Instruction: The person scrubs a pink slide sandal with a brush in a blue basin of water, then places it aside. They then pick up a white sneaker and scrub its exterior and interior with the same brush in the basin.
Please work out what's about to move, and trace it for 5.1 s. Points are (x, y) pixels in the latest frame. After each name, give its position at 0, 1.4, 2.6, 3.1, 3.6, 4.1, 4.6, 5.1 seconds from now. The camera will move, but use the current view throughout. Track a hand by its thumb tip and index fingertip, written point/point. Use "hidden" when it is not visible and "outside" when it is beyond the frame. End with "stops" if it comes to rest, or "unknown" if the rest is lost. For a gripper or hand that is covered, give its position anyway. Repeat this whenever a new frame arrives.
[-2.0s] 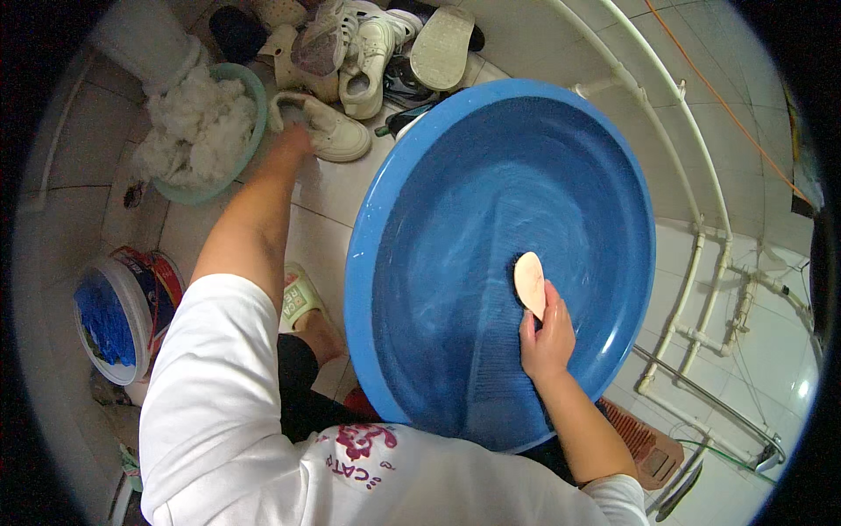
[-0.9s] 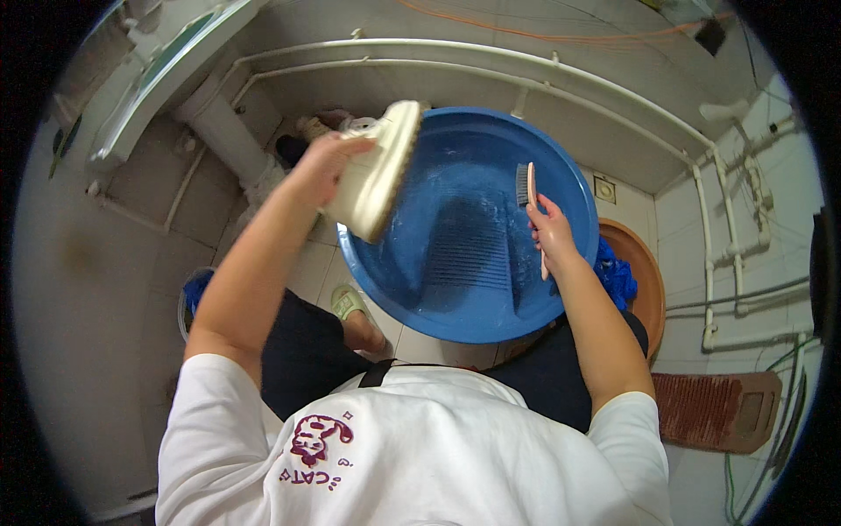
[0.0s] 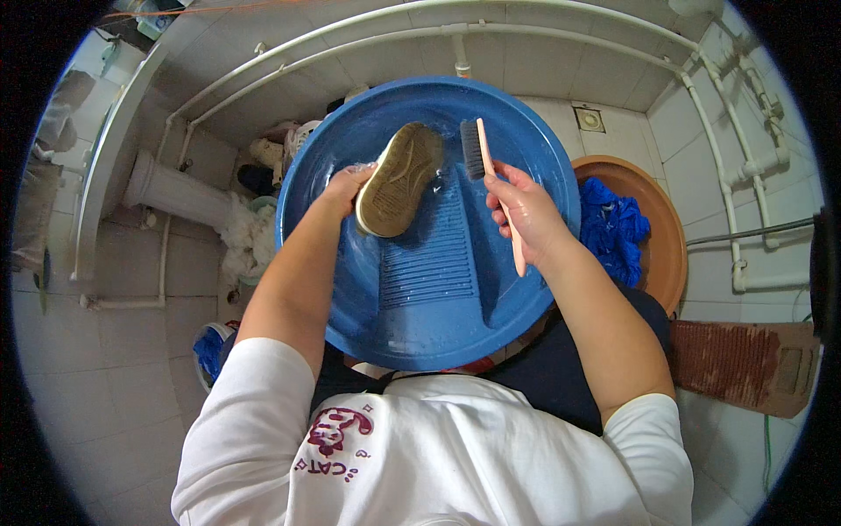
white sneaker: (398, 180) (355, 222) (377, 243) (370, 244) (382, 240) (374, 241) (389, 234) (388, 237)
pink scrub brush: (491, 181) (480, 184) (465, 184) (389, 233) (504, 199) (418, 198) (527, 208) (397, 234)
left hand: (375, 165)/(381, 170) (357, 246)/(360, 226) (389, 266)/(393, 229) (377, 264)/(387, 228) (380, 262)/(393, 227) (375, 258)/(390, 225) (381, 258)/(394, 215) (388, 272)/(406, 220)
right hand: (486, 178)/(483, 168) (471, 176)/(479, 163) (441, 182)/(452, 148) (387, 247)/(388, 204) (476, 181)/(484, 161) (406, 211)/(409, 173) (498, 190)/(510, 178) (403, 244)/(396, 203)

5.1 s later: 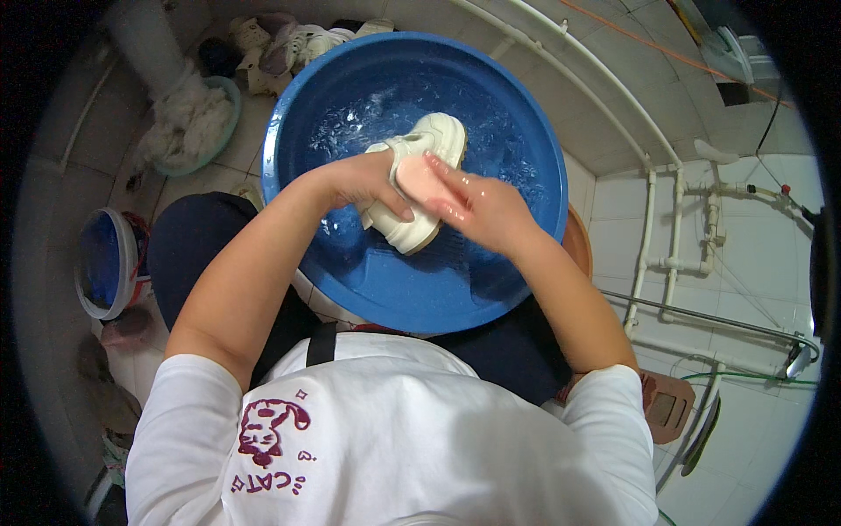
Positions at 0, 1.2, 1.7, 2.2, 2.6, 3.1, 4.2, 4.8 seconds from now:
white sneaker: (415, 184) (420, 184) (410, 189) (415, 200) (416, 205) (418, 203) (406, 201) (412, 185)
pink scrub brush: (426, 185) (491, 156) (430, 174) (493, 213) (473, 163) (490, 187) (415, 178) (489, 153)
left hand: (411, 221)/(431, 175) (409, 227)/(420, 189) (428, 210)/(423, 178) (407, 235)/(396, 204) (412, 240)/(398, 217) (420, 190)/(408, 151) (401, 216)/(398, 150) (394, 214)/(390, 151)
right hand: (433, 199)/(435, 156) (477, 154)/(484, 132) (428, 194)/(437, 154) (476, 191)/(486, 182) (469, 168)/(479, 139) (480, 180)/(497, 169) (415, 190)/(424, 147) (482, 147)/(499, 137)

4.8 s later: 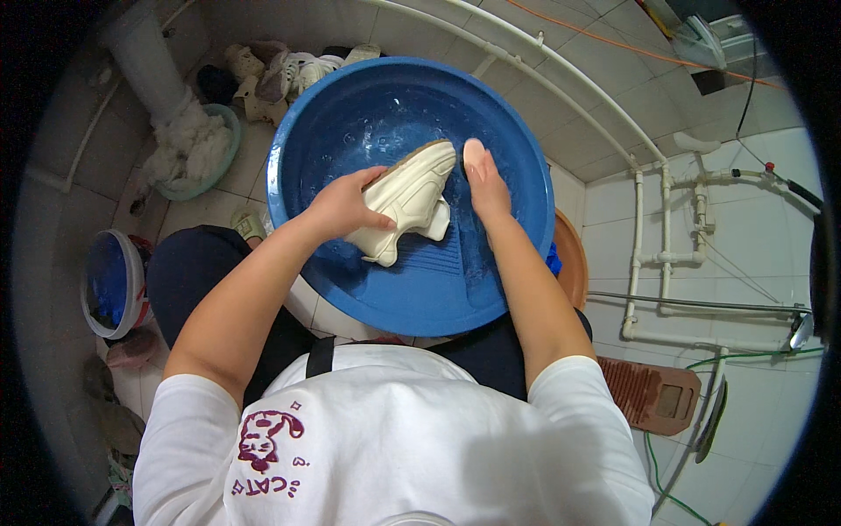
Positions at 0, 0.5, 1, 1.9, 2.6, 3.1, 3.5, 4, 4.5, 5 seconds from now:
pink scrub brush: (477, 167) (452, 168) (428, 180) (411, 198) (417, 195) (486, 197) (462, 165) (482, 181) (416, 179) (420, 182)
left hand: (391, 228)/(384, 170) (387, 236)/(396, 173) (385, 231)/(394, 177) (381, 245)/(399, 175) (382, 237)/(402, 176) (382, 234)/(397, 174) (385, 229)/(401, 175) (380, 224)/(395, 172) (392, 235)/(390, 174) (390, 229)/(394, 175)
right hand: (470, 162)/(486, 151) (441, 174)/(456, 148) (418, 196)/(434, 161) (415, 215)/(418, 177) (413, 215)/(423, 179) (475, 177)/(486, 168) (451, 175)/(466, 150) (475, 168)/(492, 160) (414, 192)/(425, 164) (421, 193)/(428, 165)

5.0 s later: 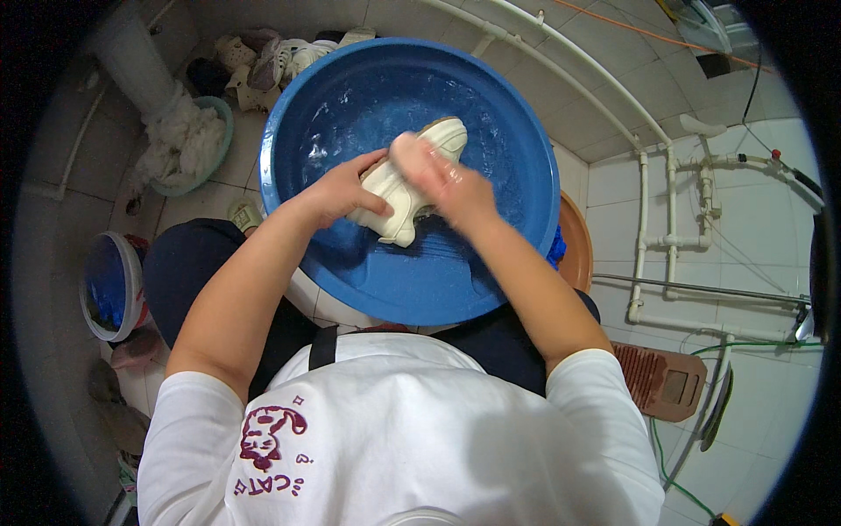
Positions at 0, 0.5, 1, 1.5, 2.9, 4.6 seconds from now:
white sneaker: (405, 184) (411, 178) (409, 171) (454, 150) (444, 147) (421, 155)
pink scrub brush: (418, 164) (483, 172) (503, 178) (486, 194) (492, 181) (475, 172)
left hand: (388, 213)/(391, 158) (398, 196)/(390, 156) (388, 174)/(387, 156) (416, 184)/(421, 159) (425, 157)/(393, 118) (363, 78)/(377, 100)
right hand: (419, 175)/(426, 146) (477, 160)/(487, 153) (498, 157)/(505, 151) (522, 166)/(460, 147) (457, 184)/(477, 149) (455, 185)/(460, 145)

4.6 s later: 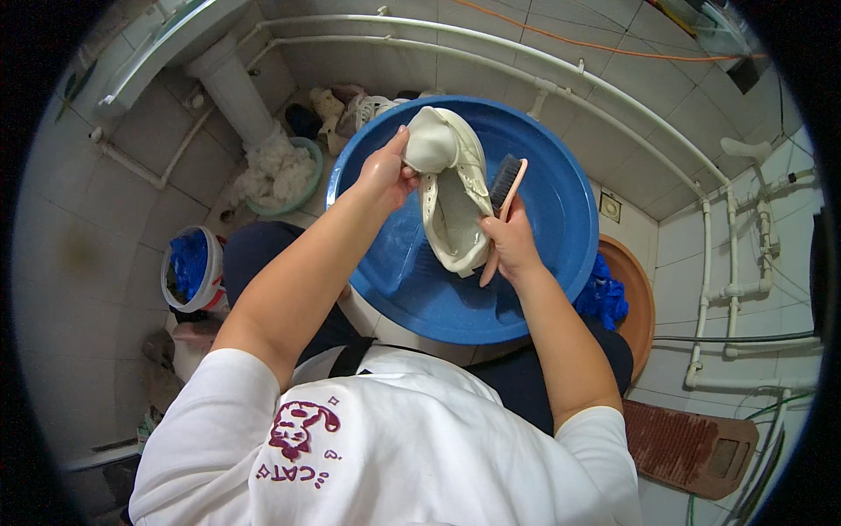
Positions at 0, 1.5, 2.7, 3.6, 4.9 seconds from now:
white sneaker: (453, 191) (461, 210) (456, 176) (472, 179) (448, 250)
pink scrub brush: (503, 208) (503, 219) (503, 205) (532, 199) (500, 246)
left hand: (405, 126)/(416, 144) (422, 190)/(430, 195) (448, 196)/(455, 186) (450, 186)/(452, 185) (442, 219)/(434, 200)
right hand: (482, 217)/(491, 184) (472, 218)/(497, 192) (477, 233)/(508, 178) (501, 212)/(522, 176) (473, 233)/(481, 240)

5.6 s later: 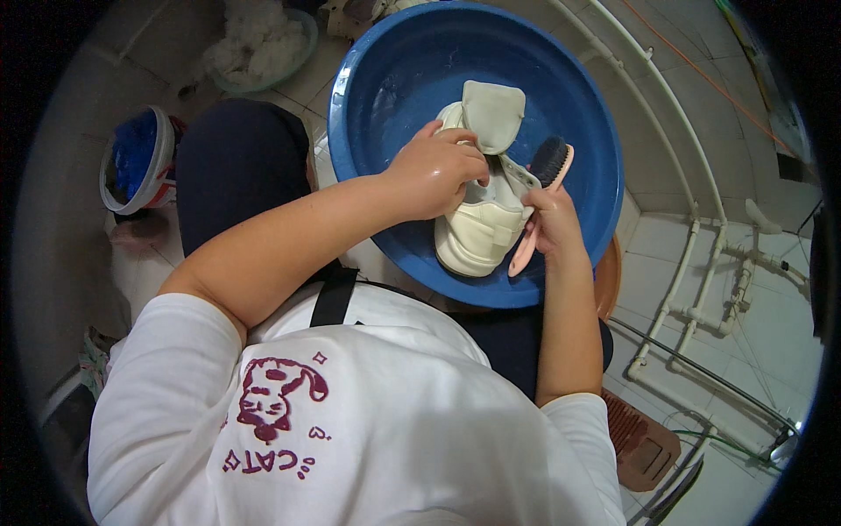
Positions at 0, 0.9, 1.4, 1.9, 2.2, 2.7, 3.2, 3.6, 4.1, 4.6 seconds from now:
white sneaker: (481, 191) (478, 188) (456, 194) (457, 196) (461, 192) stops
pink scrub brush: (544, 193) (549, 196) (546, 135) (497, 126) (543, 176) (504, 117) (552, 175) (489, 142) (543, 148) (497, 135)
left hand: (453, 178)/(480, 178) (455, 167)/(475, 157) (459, 177)/(491, 160) (454, 188)/(479, 179) (456, 191)/(479, 180) (455, 189)/(479, 176) (456, 194)/(483, 180) (459, 192)/(480, 178) (462, 192)/(479, 178) (472, 183)/(482, 130)
right hand: (524, 192)/(524, 173) (545, 168)/(543, 174) (534, 138)/(546, 117) (494, 132)/(505, 106) (536, 166)/(547, 155) (494, 132)/(507, 106) (538, 169)/(552, 157) (496, 144)/(508, 115) (535, 147)/(553, 132) (505, 146)/(522, 118)

